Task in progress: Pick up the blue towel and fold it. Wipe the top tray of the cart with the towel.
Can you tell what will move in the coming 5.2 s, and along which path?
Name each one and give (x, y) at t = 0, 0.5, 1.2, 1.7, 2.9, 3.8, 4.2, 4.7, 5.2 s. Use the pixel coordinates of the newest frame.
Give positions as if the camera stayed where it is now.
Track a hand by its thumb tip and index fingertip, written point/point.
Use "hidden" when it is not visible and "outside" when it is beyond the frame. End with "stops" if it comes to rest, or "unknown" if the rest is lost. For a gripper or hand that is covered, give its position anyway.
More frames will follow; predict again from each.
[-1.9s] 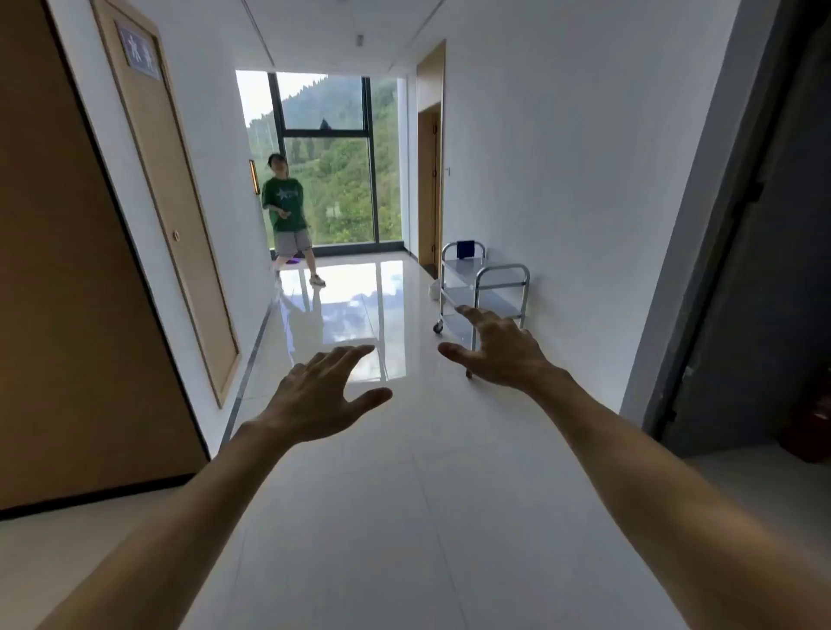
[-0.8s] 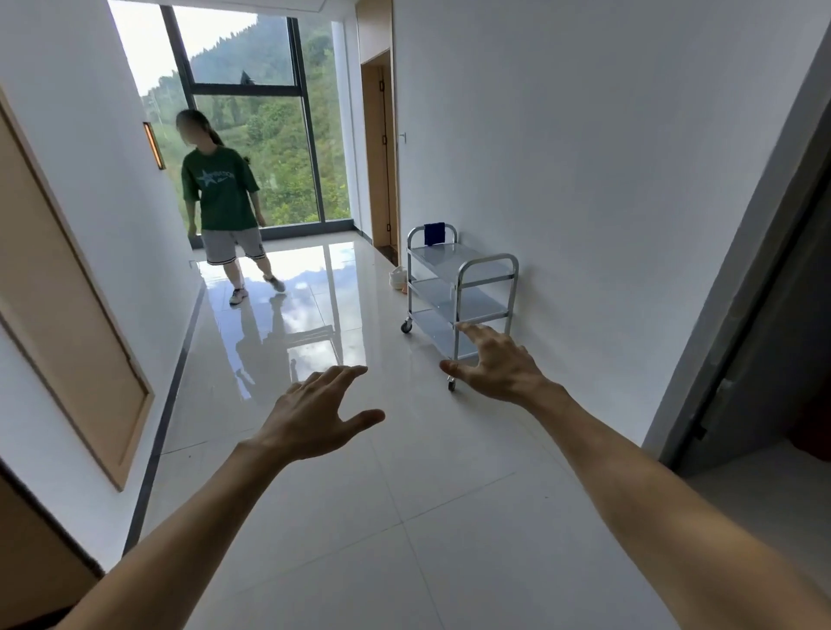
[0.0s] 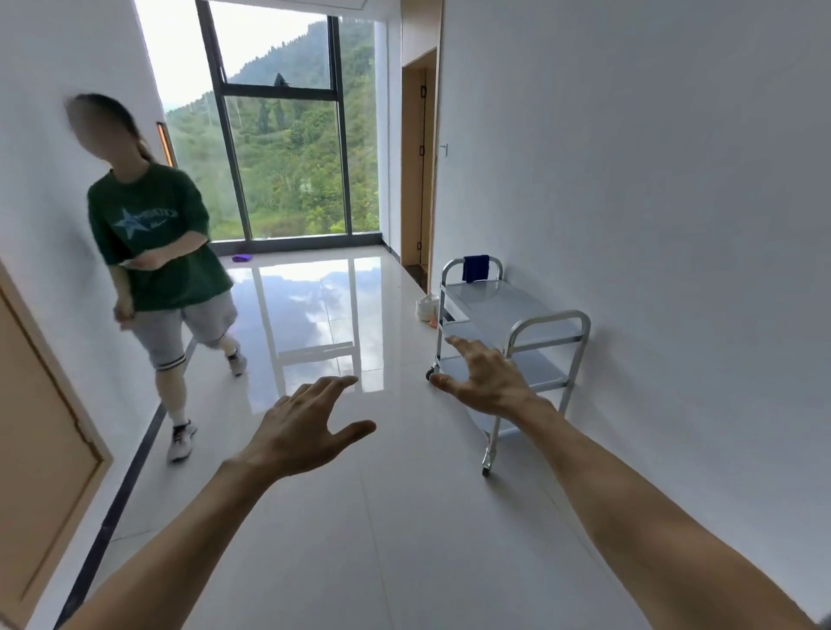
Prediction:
blue towel: (475, 268) (475, 268) (475, 268) (475, 268) (475, 268) (472, 262) (463, 249) (462, 256) (468, 278)
left hand: (373, 423)/(357, 374) (345, 292)/(344, 276) (363, 241)/(360, 235) (381, 232)/(380, 228) (450, 239)/(451, 241) (466, 249)/(468, 251) (463, 231)/(463, 235) (462, 241)/(464, 241) (472, 263)/(474, 265)
right hand: (430, 376)/(449, 335) (395, 280)/(413, 261) (390, 232)/(401, 224) (409, 233)/(419, 228) (472, 242)/(479, 245) (481, 253)/(488, 255) (466, 242)/(470, 242) (472, 246)/(472, 249) (479, 269)/(479, 271)

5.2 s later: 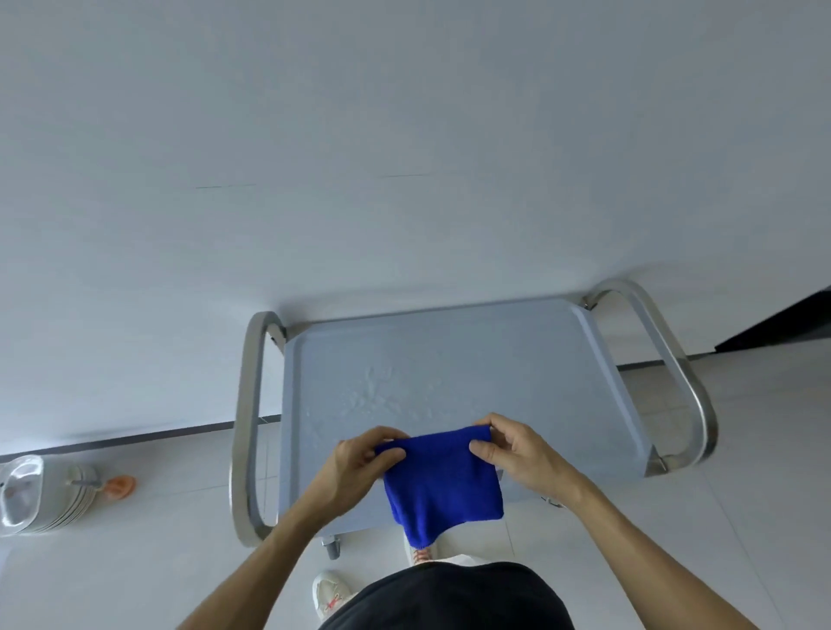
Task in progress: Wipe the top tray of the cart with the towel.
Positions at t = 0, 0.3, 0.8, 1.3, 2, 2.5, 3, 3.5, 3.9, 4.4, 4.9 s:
blue towel: (441, 481) (473, 421) (467, 415) (489, 419) (522, 401) (535, 361) (556, 418) (603, 418) (604, 418) (581, 452) (604, 400)
left hand: (395, 448)/(407, 441) (389, 384)/(391, 376) (396, 408)/(402, 402) (408, 393)/(406, 375) (450, 380)/(442, 357) (452, 379)/(443, 357) (455, 379)/(447, 357) (459, 379)/(449, 356) (525, 385)/(524, 361) stops
right hand: (471, 443)/(470, 443) (509, 379)/(503, 377) (448, 401)/(448, 386) (456, 415)/(458, 389) (486, 403)/(489, 374) (498, 354)/(508, 330) (523, 426)/(520, 392) (567, 417)/(569, 387) (567, 416)/(570, 385) (543, 454)/(548, 422) (567, 389)/(579, 365)

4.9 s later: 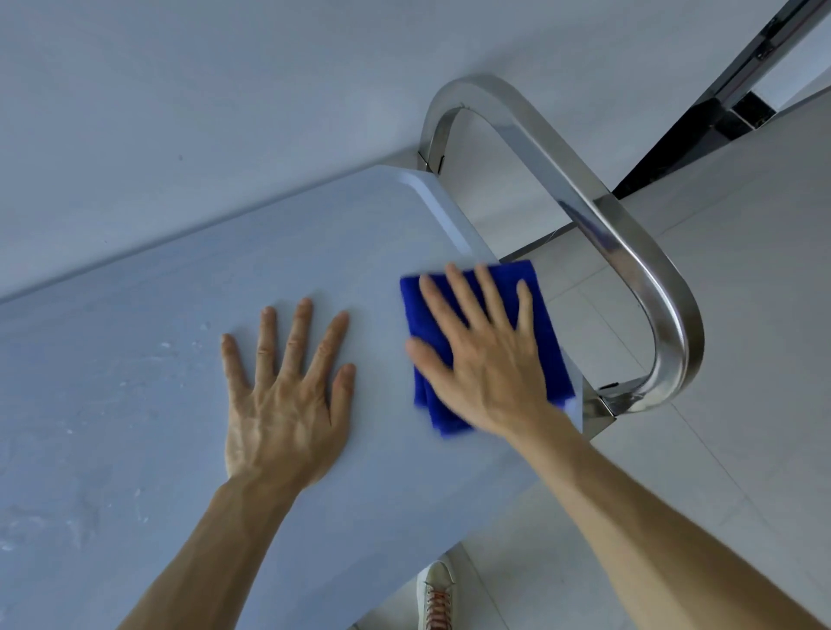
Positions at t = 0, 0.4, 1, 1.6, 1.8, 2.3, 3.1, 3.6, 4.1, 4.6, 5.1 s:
blue towel: (484, 346) (492, 383) (419, 228) (425, 220) (365, 281) (399, 341) (207, 321) (278, 285) (327, 282) (348, 445) (277, 538)
left hand: (344, 366)/(332, 315) (338, 368)/(322, 320) (283, 354)/(253, 307) (278, 350)/(254, 303) (276, 353)/(252, 305) (149, 391)/(119, 349) (92, 409)/(62, 361) (88, 409)/(64, 362) (89, 407)/(63, 358) (80, 406)/(54, 353) (79, 405)/(45, 352)
right hand: (419, 341)/(433, 285) (425, 387)/(428, 326) (361, 207)/(379, 189) (371, 205)/(383, 174) (304, 281)/(310, 234) (342, 349)/(333, 297) (129, 334)/(141, 287) (210, 273)/(237, 228) (263, 277)/(276, 231) (302, 480)/(273, 425) (198, 578)/(187, 495)

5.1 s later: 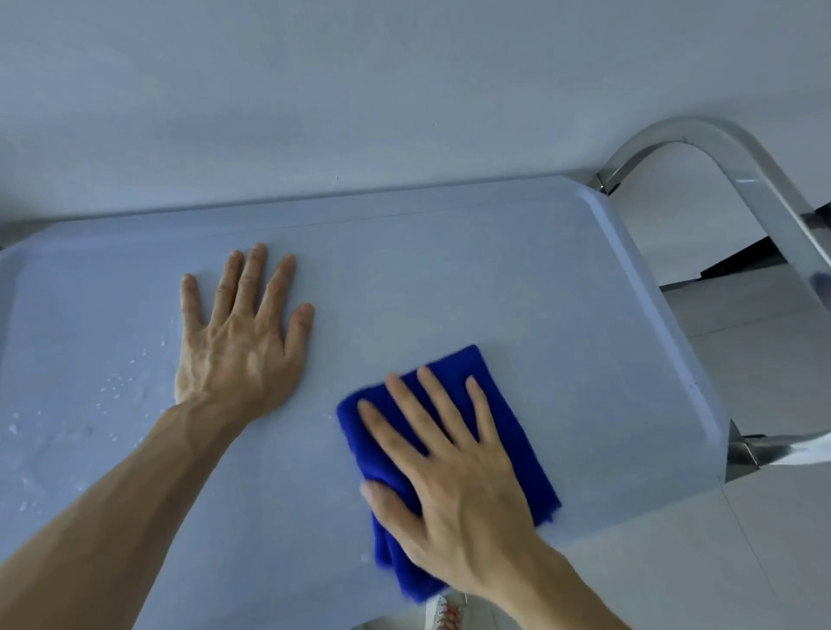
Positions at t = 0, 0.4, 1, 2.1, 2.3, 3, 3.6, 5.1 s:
blue towel: (445, 468) (468, 505) (367, 542) (233, 570) outside (23, 455) (32, 441) (231, 455)
left hand: (301, 303)/(279, 253) (303, 309)/(280, 258) (406, 481)/(406, 425) (318, 546)/(298, 457) (100, 606)/(82, 509) (112, 403)/(45, 345) (112, 383)/(43, 333) (311, 450)/(301, 374)
right hand: (373, 480)/(370, 406) (384, 502)/(406, 424) (481, 390)/(469, 357) (486, 394)/(470, 360) (484, 398)/(471, 362) (364, 409)/(374, 356) (366, 403)/(370, 354) (423, 358)/(429, 314)

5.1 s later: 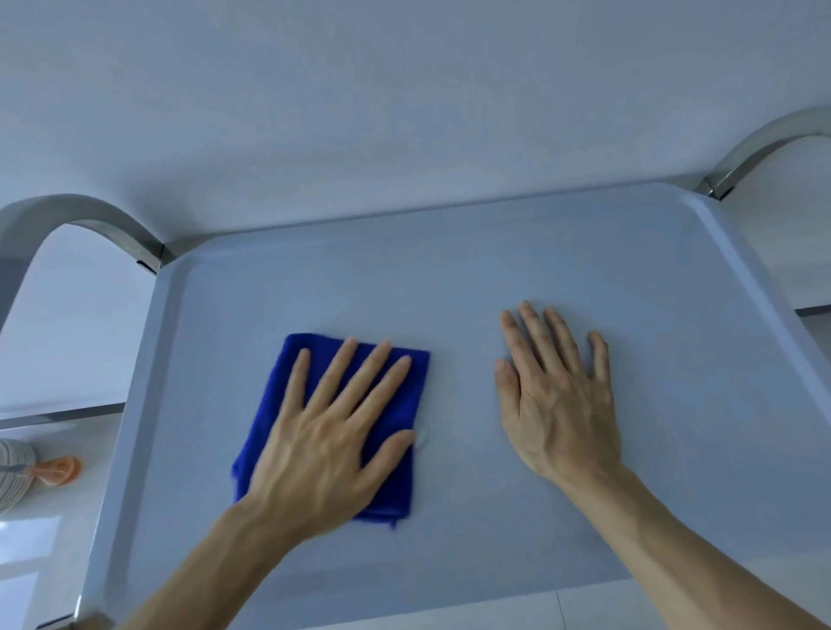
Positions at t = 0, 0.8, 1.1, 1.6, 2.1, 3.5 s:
blue towel: (335, 429) (405, 321) (403, 263) (200, 330) (401, 504) (391, 545)
left hand: (402, 433)/(395, 365) (463, 313)/(460, 266) (450, 254)/(454, 215) (253, 296)/(224, 258) (476, 519)/(473, 435) (278, 483)/(304, 440)
right hand: (509, 358)/(516, 317) (509, 358)/(518, 318) (510, 359)/(516, 317) (509, 356)/(515, 316) (511, 356)/(514, 314) (363, 499)/(384, 422)

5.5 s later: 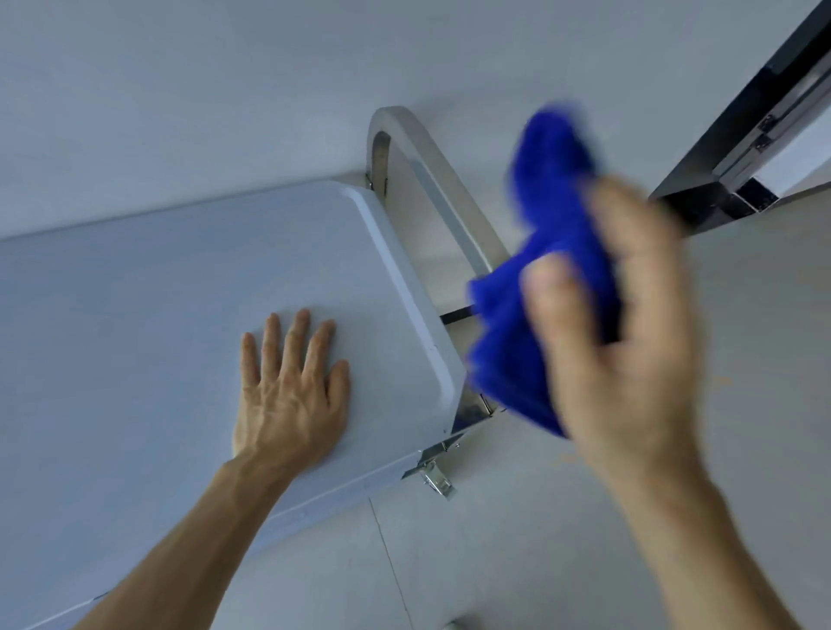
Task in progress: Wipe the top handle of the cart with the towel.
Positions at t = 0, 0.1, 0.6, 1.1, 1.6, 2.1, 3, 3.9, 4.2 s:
blue towel: (548, 279) (475, 339) (481, 304) (444, 216) (481, 288) (471, 258) (445, 209) (453, 221) (421, 171)
right hand: (540, 266)/(545, 206) (442, 337)/(450, 306) (435, 229)/(439, 181) (405, 155)/(439, 141) (469, 338)/(477, 220) (458, 254)/(456, 188) (415, 178)/(418, 122) (430, 216)/(409, 140) (392, 150)/(380, 84)

